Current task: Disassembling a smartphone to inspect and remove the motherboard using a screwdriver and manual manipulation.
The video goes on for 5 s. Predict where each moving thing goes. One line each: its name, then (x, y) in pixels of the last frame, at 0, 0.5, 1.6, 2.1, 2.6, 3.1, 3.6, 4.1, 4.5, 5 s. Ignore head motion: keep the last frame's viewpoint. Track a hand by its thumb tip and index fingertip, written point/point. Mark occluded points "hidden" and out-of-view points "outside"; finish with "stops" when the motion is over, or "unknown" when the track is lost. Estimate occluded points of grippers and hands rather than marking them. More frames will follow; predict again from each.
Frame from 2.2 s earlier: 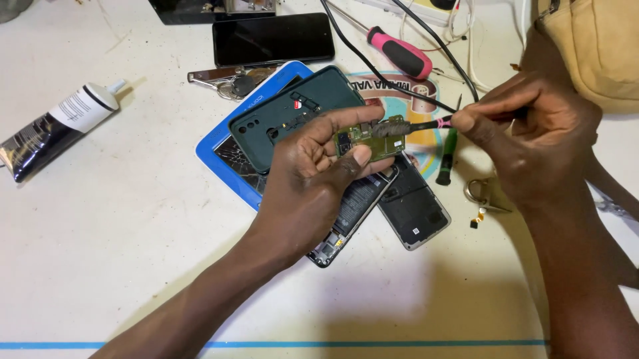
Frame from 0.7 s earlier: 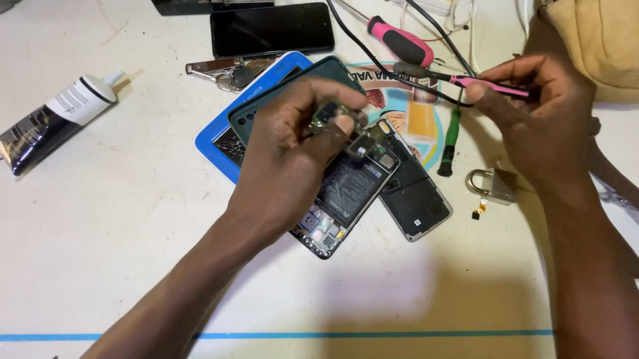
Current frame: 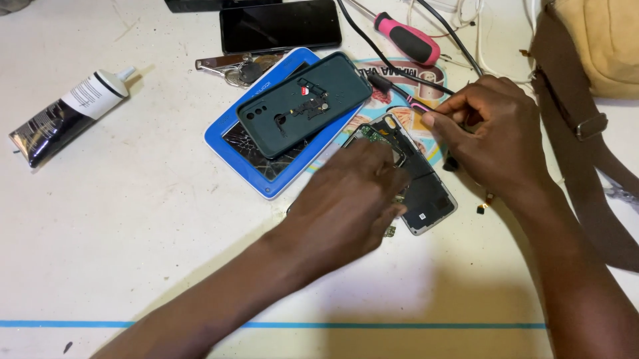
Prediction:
pink and black toothbrush: (417, 105) (450, 118) stops
opened Huawei phone body with battery: (374, 140) (368, 176) (387, 171) (396, 171) (390, 174) (387, 175) (386, 177) (386, 178) (384, 177) (379, 180)
green and black precision screwdriver: (451, 163) (435, 143) (611, 26) (552, 103) (515, 166) (479, 185) (486, 183) (485, 184) (449, 197) (446, 197)
small black loudspeaker module: (389, 155) (389, 156) (423, 118) (432, 127) (424, 121) (421, 119) (423, 123) (422, 124) (421, 122) (416, 125)
small green charging circuit board: (369, 134) (376, 141) (399, 102) (409, 116) (402, 110) (398, 107) (399, 108) (400, 109) (400, 106) (395, 110)
left hand: (405, 213)/(393, 196) (382, 193)/(350, 136) (408, 148)/(402, 109) (419, 152)/(429, 96) (413, 147)/(421, 96) (407, 145)/(413, 95) (408, 148)/(409, 103) (408, 150)/(414, 101) (405, 149)/(409, 102) (370, 112)/(393, 123)
right hand: (430, 118)/(442, 119) (437, 118)/(433, 120) (589, 51)/(580, 34) (535, 107)/(546, 79) (469, 153)/(475, 140) (438, 166)/(478, 163) (442, 162)/(472, 163) (443, 160)/(476, 163) (416, 186)/(438, 184) (414, 187)/(438, 186)

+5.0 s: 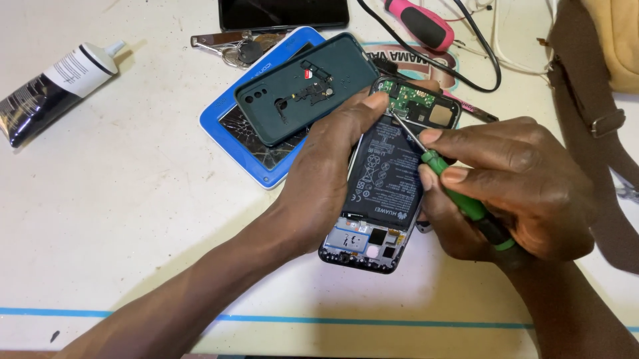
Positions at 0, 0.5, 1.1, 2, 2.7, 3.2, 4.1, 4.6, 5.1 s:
opened Huawei phone body with battery: (388, 175) (390, 174) (388, 174) (400, 79) (391, 106) (362, 79) (362, 83) (362, 86) (357, 83)
green and black precision screwdriver: (459, 194) (443, 199) (477, 185) (523, 101) (605, 47) (523, 138) (482, 137) (474, 134) (481, 137)
small black loudspeaker module: (433, 115) (433, 111) (426, 113) (349, 9) (350, 107) (351, 168) (350, 172) (348, 172) (344, 168)
small green charging circuit board: (407, 98) (406, 96) (402, 99) (335, 29) (375, 196) (371, 172) (368, 176) stops
left hand: (382, 99)/(406, 111) (371, 109)/(375, 95) (377, 86)/(422, 119) (317, 41)/(352, 43) (404, 110)/(404, 94) (378, 85)/(370, 56) (375, 88)/(363, 62) (371, 89)/(364, 65) (365, 85)/(360, 61)
right hand: (425, 183)/(453, 183) (416, 169)/(436, 178) (444, 163)/(482, 168) (467, 108)/(486, 77) (618, 85)/(543, 87) (451, 147)/(437, 140) (435, 145)/(421, 150) (433, 143)/(422, 152) (433, 145)/(417, 149)

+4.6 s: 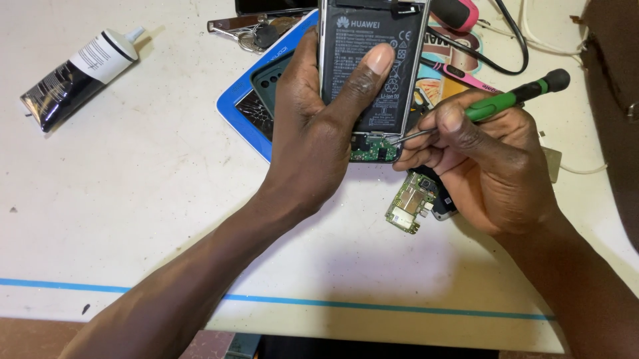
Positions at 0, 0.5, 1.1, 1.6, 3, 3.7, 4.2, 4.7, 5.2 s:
opened Huawei phone body with battery: (371, 54) (366, 51) (366, 53) (356, 51) (357, 57) (357, 61) (349, 62) (342, 49) (452, 91)
green and black precision screwdriver: (489, 106) (496, 109) (480, 115) (501, 108) (476, 199) (463, 203) (449, 227) (464, 142) outside
small black loudspeaker module: (356, 144) (352, 139) (352, 141) (344, 138) (343, 145) (344, 148) (348, 143) (375, 123) (548, 73)
small green charging circuit board: (376, 149) (373, 145) (375, 146) (375, 138) (373, 142) (374, 143) (382, 139) (403, 101) (539, 33)
left hand: (379, 53)/(374, 33) (374, 50)/(370, 29) (375, 53)/(370, 32) (364, 48)/(373, 36) (307, 14)/(399, 34) (304, 22)/(404, 48) (299, 26)/(404, 52) (327, 31)/(355, 8) (415, 103)/(444, 95)
right hand: (445, 117)/(434, 127) (445, 118)/(429, 123) (441, 121)/(430, 124) (451, 107)/(441, 116) (402, 173)/(410, 163) (393, 177)/(403, 170) (394, 186)/(403, 172) (399, 142)/(431, 104) (565, 44)/(608, 25)

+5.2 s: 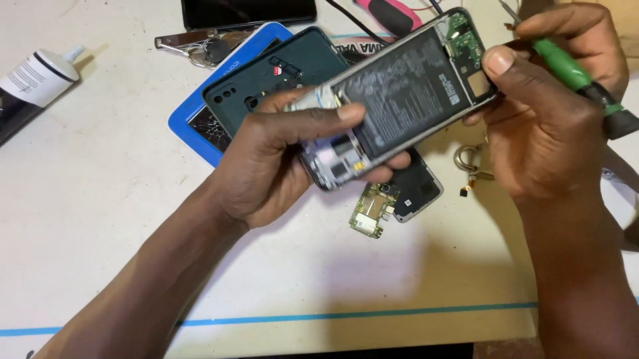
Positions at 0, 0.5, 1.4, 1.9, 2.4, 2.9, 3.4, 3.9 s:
opened Huawei phone body with battery: (396, 100) (365, 146) (376, 146) (375, 145) (371, 141) (368, 144) (370, 150) (364, 138)
green and black precision screwdriver: (566, 68) (582, 54) (601, 78) (589, 93) (558, 111) (566, 72) (528, 75) (554, 95)
small black loudspeaker module: (475, 81) (401, 93) (415, 96) (411, 93) (404, 87) (402, 88) (402, 87) (391, 81)
small green charging circuit board: (463, 44) (375, 74) (384, 76) (381, 73) (374, 70) (368, 71) (367, 70) (361, 70)
left hand: (357, 114)/(390, 103) (388, 130)/(392, 90) (401, 132)/(398, 100) (397, 131)/(399, 94) (396, 125)/(393, 86) (399, 133)/(393, 84) (399, 135)/(394, 93) (388, 121)/(383, 85)
right hand: (492, 52)/(527, 34) (545, 28)/(525, 15) (541, 64)/(515, 63) (527, 67)/(501, 76) (485, 77)/(491, 81) (515, 58)/(483, 72) (496, 68)/(471, 77) (495, 71)/(493, 65)

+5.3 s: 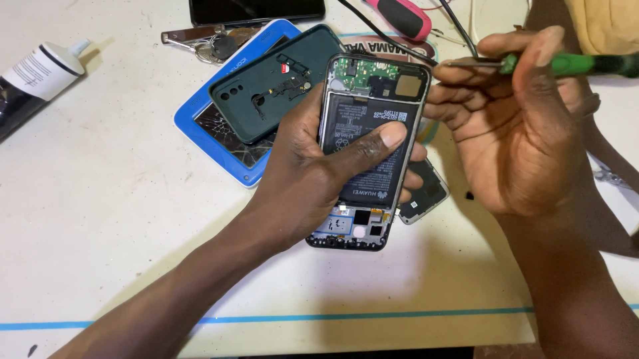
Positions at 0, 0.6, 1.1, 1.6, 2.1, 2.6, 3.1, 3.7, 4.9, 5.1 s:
opened Huawei phone body with battery: (367, 152) (370, 150) (313, 101) (311, 107) (369, 155) (382, 171) (378, 177) (372, 172) (256, 94) (268, 91)
green and black precision screwdriver: (564, 65) (479, 153) (534, 117) (434, 137) (606, 96) (511, 137) (489, 157) (521, 131) (519, 106) (498, 115)
small black loudspeaker module: (399, 87) (403, 102) (429, 83) (370, 138) stops
small green charging circuit board: (364, 73) (381, 87) (309, 22) (304, 24) (378, 79) (402, 99) (404, 99) (435, 68) (425, 64) (406, 84)
left hand: (404, 133)/(399, 101) (396, 137)/(395, 108) (343, 78)/(334, 53) (350, 86)/(332, 53) (406, 137)/(401, 112) (418, 156)/(416, 116) (416, 155)/(413, 126) (412, 151)/(412, 105) (275, 73)/(234, 41) (296, 51)/(290, 44)
right hand: (543, 45)/(485, 46) (415, 109)/(431, 100) (435, 93)/(494, 70) (385, 116)/(391, 104) (540, 58)/(486, 46) (427, 111)/(449, 86) (440, 101)/(437, 100) (459, 86)/(471, 86) (448, 81)/(447, 89) (430, 100)/(428, 105)

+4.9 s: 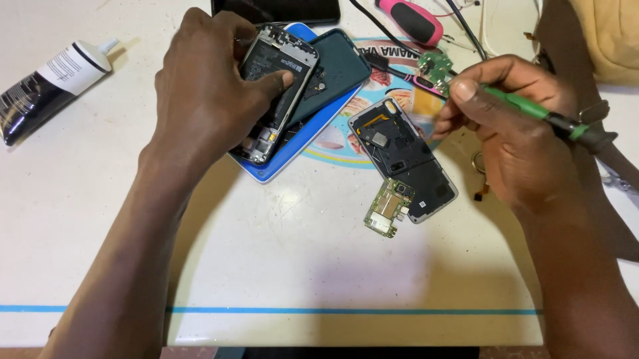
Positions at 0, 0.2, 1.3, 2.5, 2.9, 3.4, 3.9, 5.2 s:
pink and black toothbrush: (421, 82) (421, 82) (421, 82) (447, 85) (435, 103) (444, 111) (506, 71) (445, 107)
opened Huawei phone body with battery: (272, 95) (286, 90) (265, 96) stops
green and black precision screwdriver: (527, 107) (508, 115) (335, 201) stops
small green charging circuit board: (436, 68) (417, 87) (367, 78) (372, 100) (381, 102) (397, 113) (391, 103) (400, 111)
left hand: (290, 74)/(252, 44) (314, 53)/(308, 46) (358, 87)/(361, 63) (380, 115)/(381, 88) (386, 126)/(396, 88) (387, 141)/(414, 108) (388, 114)/(407, 86) (395, 133)/(410, 97)
right hand: (458, 85)/(457, 92) (440, 102)/(438, 107) (401, 128)/(381, 116) (450, 87)/(471, 75) (438, 104)/(461, 93) (443, 108)/(472, 101) (505, 67)/(537, 58) (444, 106)/(476, 96)

